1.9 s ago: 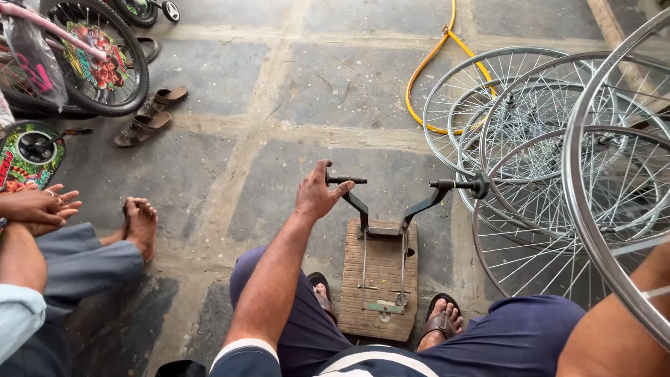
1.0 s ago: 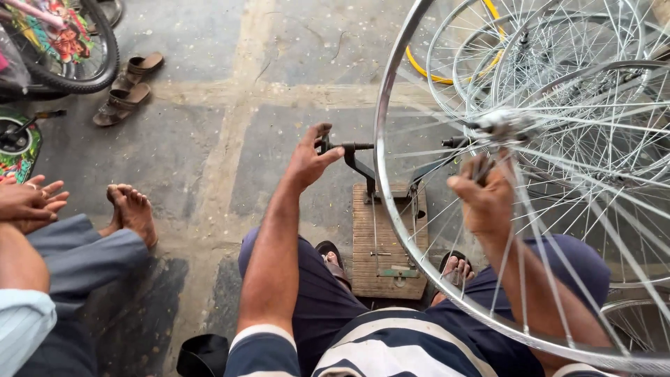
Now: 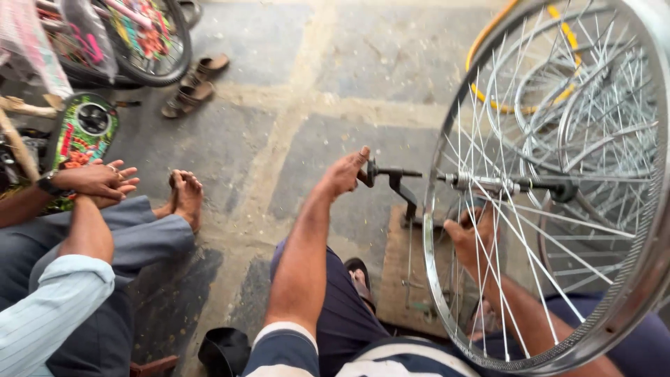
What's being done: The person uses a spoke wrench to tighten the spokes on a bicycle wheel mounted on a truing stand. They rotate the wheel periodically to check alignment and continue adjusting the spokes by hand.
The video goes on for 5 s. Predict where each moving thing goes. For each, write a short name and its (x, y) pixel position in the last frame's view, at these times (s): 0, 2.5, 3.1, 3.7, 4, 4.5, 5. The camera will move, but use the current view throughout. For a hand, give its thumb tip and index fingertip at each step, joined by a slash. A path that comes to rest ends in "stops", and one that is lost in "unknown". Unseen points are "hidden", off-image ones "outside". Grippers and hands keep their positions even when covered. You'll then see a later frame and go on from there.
silver spoked bicycle wheel: (513, 185) (488, 201) (498, 186) (494, 189) (494, 187) (488, 184) (491, 181)
right hand: (449, 224)/(466, 219) (439, 215)/(458, 213) (438, 218)/(455, 217) (437, 219)/(451, 217) (436, 218)/(452, 216) (435, 218)/(463, 198) (434, 216)/(454, 215)

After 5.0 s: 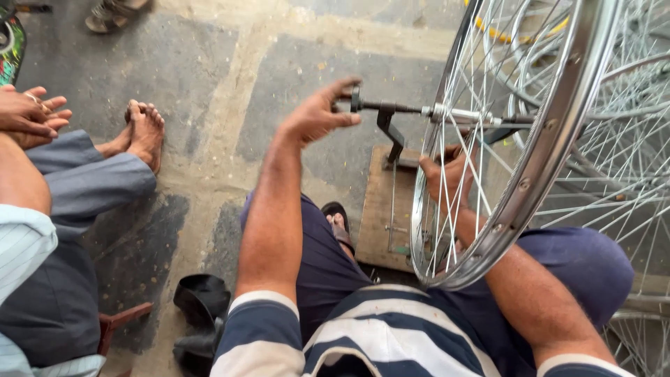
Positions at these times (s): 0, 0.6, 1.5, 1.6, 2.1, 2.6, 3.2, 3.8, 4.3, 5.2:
silver spoked bicycle wheel: (492, 117) (490, 121) (483, 120) (480, 119) (466, 127) (483, 130) (494, 132) (482, 132) stops
left hand: (356, 111)/(352, 82) (342, 84)/(343, 85) (350, 105)/(350, 86) (349, 101)/(354, 92) (343, 89)/(345, 92) (352, 101)/(351, 86) (354, 97)/(352, 96) (359, 109)/(354, 88) (352, 98)/(352, 93) (348, 95)/(349, 89)

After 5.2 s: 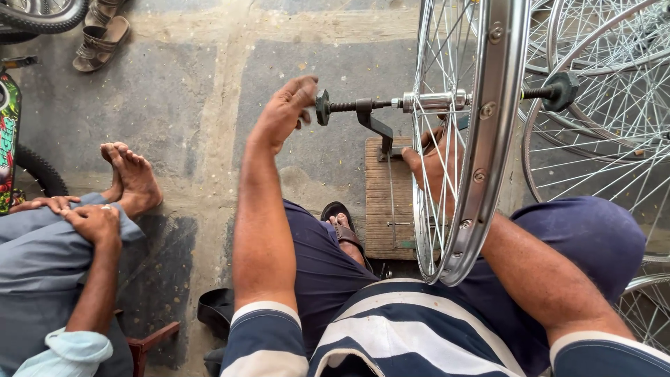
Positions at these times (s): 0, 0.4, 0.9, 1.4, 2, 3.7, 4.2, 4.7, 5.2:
silver spoked bicycle wheel: (461, 103) (459, 101) (470, 101) (469, 99) (468, 99) (446, 96) stops
black truing stand screw knob: (322, 107) (323, 108) (324, 109) (324, 106) (323, 104) hidden hidden hidden (338, 99)
left hand: (314, 91)/(317, 83) (317, 97)/(317, 80) (318, 89)/(321, 101) (324, 104)/(325, 98) (324, 97)/(328, 92) (352, 69)/(335, 65) unknown
right hand: (406, 151)/(425, 143) (405, 148)/(423, 140) (407, 150)/(432, 123) (408, 148)/(437, 117) (398, 146)/(428, 130) (532, 84)/(529, 84) unknown

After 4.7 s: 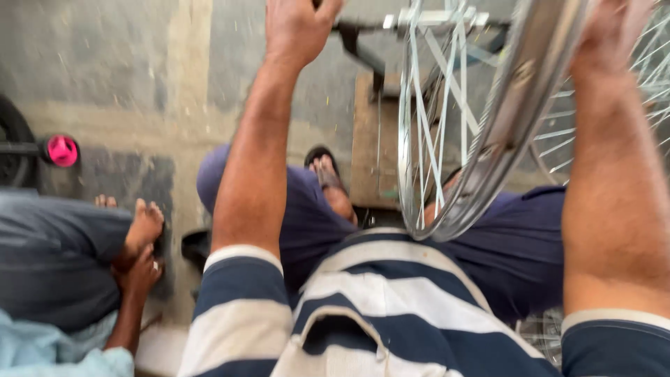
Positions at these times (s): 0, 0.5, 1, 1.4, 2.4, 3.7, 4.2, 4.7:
silver spoked bicycle wheel: (471, 63) (471, 63) (471, 63) (471, 63) (471, 63) hidden hidden (460, 102)
black truing stand screw knob: hidden (324, 26) (330, 27) (310, 30) (314, 27) hidden hidden (305, 49)

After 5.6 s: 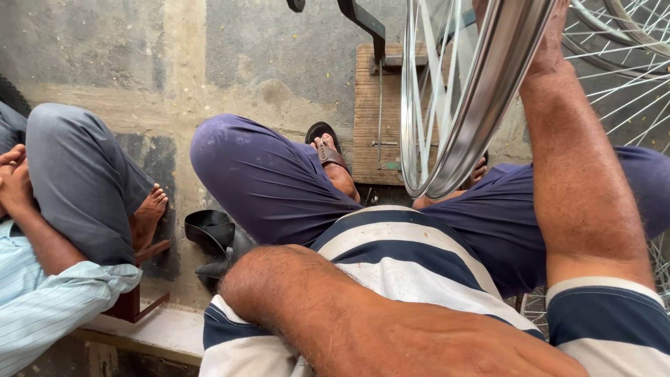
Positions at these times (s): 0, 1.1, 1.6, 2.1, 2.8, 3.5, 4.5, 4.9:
silver spoked bicycle wheel: hidden hidden hidden (469, 86) (483, 97) (483, 97) (477, 94) (471, 91)
left hand: outside/(525, 373) (359, 120)/(369, 121) (364, 133)/(367, 130) (375, 128)/(373, 127) (391, 134)/(386, 128) (391, 139)/(387, 127) (402, 161)/(397, 155) (415, 192)/(406, 170)

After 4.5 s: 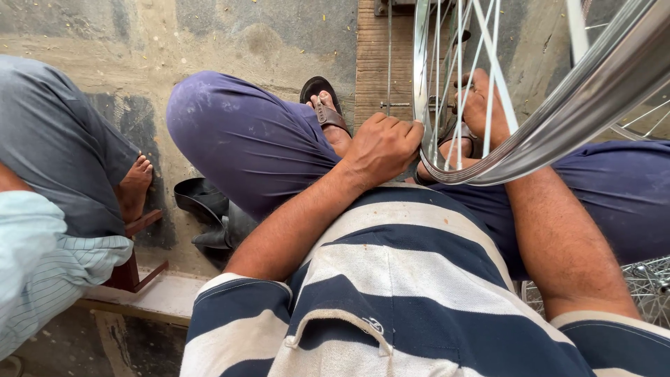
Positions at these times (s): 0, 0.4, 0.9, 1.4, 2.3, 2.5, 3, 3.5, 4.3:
silver spoked bicycle wheel: (513, 63) (514, 64) (516, 53) (547, 46) (541, 36) (548, 31) (547, 24) (547, 30) (539, 65)
round metal spoke wrench: hidden hidden hidden hidden hidden (483, 85) (474, 93) (450, 98) (435, 106)
left hand: (417, 142)/(411, 135) (435, 186)/(427, 161) (408, 106)/(414, 85) (462, 75)/(447, 32) (467, 86)/(455, 42) (446, 46)/(458, 35) (448, 59)/(452, 48) (451, 59)/(455, 48) (442, 59)/(445, 47)
right hand: (461, 92)/(462, 81) (471, 87)/(468, 72) (457, 102)/(459, 91) (459, 96)/(461, 83) (490, 57)/(492, 48) (485, 87)/(482, 68) (467, 94)/(461, 77) (451, 91)/(449, 82) (429, 116)/(431, 97)

